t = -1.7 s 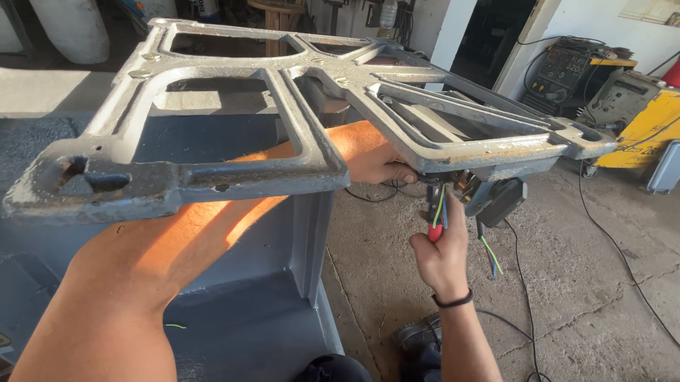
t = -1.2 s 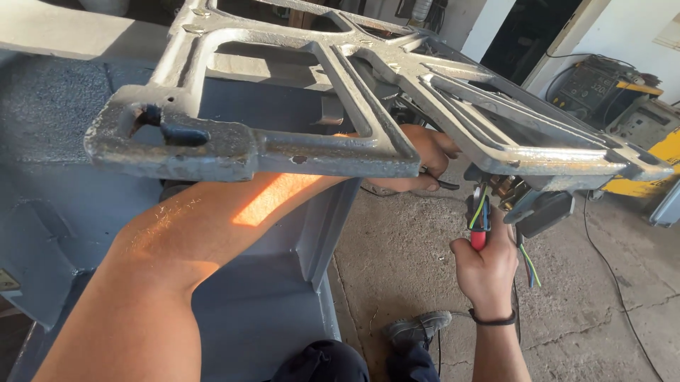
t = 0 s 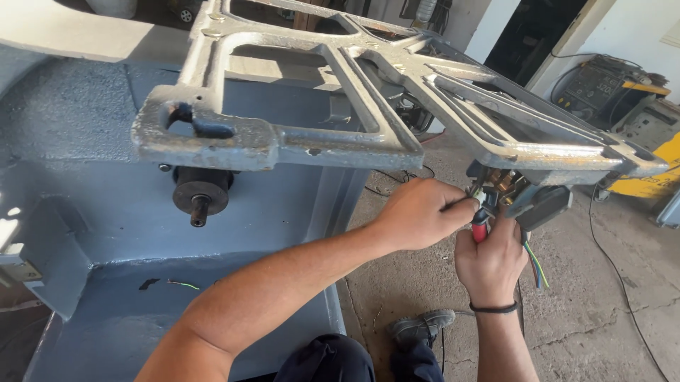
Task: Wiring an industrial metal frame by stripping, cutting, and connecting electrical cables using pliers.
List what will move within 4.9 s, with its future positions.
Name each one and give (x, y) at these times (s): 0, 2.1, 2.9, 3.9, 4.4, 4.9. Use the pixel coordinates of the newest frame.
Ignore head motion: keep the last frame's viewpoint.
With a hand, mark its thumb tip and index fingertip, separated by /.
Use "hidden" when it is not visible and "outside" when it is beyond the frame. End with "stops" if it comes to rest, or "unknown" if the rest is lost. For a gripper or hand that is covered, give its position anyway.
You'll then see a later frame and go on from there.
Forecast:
black three-core cable with exposed wires: (477, 191) (486, 193) (488, 189) (505, 182) (495, 182) (481, 190)
left hand: (477, 205)/(457, 230) (467, 188)/(484, 193) (478, 195)/(487, 211) (495, 179)/(505, 169) (493, 186)/(497, 178) (490, 180)/(496, 173)
right hand: (475, 236)/(497, 204) (381, 372)/(387, 358) (477, 200)/(495, 191) (525, 181)/(535, 186) (511, 175)/(592, 166) (458, 203)/(478, 213)

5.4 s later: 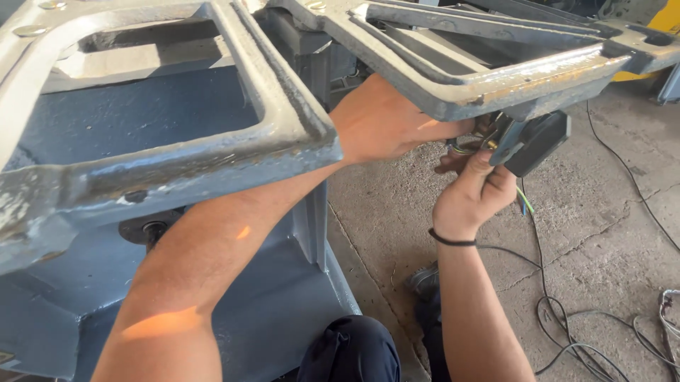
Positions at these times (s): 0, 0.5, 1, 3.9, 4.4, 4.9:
red-handled cutting pliers: hidden hidden (462, 378) hidden (473, 358) (467, 163)
black three-core cable with exposed wires: (463, 145) (466, 154) (472, 165) (466, 105) (441, 96) (449, 118)
left hand: (458, 125)/(469, 119) (459, 149)/(467, 131) (467, 152)/(461, 145) (470, 103)/(464, 92) (455, 109)/(448, 101) (454, 130)/(448, 120)
right hand: (493, 153)/(469, 148) (494, 160)/(494, 144) (500, 179)/(486, 179) unknown

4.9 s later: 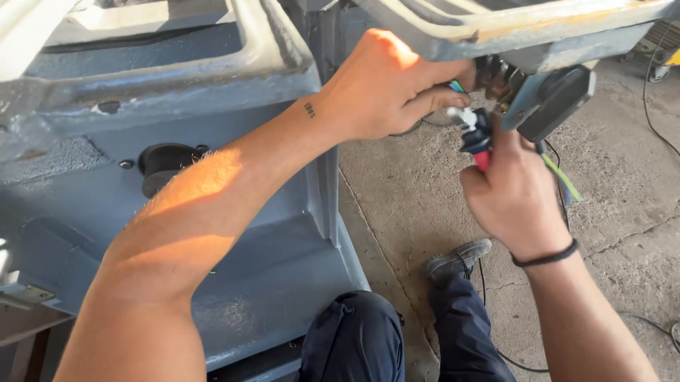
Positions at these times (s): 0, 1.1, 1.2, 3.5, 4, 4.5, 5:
red-handled cutting pliers: (477, 136) (476, 159) (453, 227) hidden hidden hidden hidden
black three-core cable with exposed wires: (457, 85) (473, 86) (463, 63) (441, 94) (441, 111) stops
black three-core cable with exposed wires: (545, 158) (545, 158) (545, 158) (545, 158) (545, 158) (519, 163) (449, 136)
left hand: (462, 98)/(456, 87) (479, 101)/(476, 80) (480, 103)/(462, 102) (429, 103)/(436, 99) (429, 140)/(442, 147) (426, 102)/(454, 118) (439, 114)/(448, 131)
right hand: (479, 172)/(489, 147) (489, 178)/(486, 159) (456, 236)/(456, 226) unknown

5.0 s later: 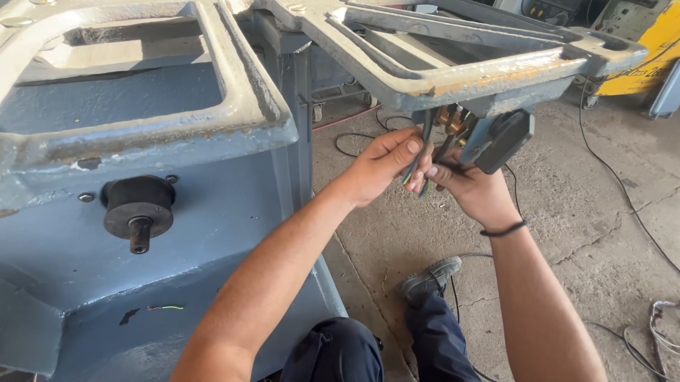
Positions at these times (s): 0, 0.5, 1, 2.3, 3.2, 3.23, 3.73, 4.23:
red-handled cutting pliers: hidden hidden (394, 380) (394, 380) (394, 380) (394, 380) (394, 380) outside
black three-core cable with exposed wires: (422, 146) (426, 150) (437, 145) (422, 141) (419, 136) (420, 136) hidden hidden
black three-core cable with exposed wires: (433, 166) (439, 190) (463, 196) stops
left hand: (422, 145)/(431, 160) (425, 162)/(429, 165) (429, 175)/(439, 170) (416, 145)/(413, 152) (377, 134)/(387, 140) (373, 134)/(381, 142) (391, 207)/(391, 212) (395, 235)/(396, 240)
right hand: (421, 169)/(419, 167) (440, 212)/(433, 214) (463, 202)/(468, 190) (442, 163)/(429, 176) (445, 140)/(428, 133) (447, 140)/(430, 133) (402, 308)/(404, 310) outside

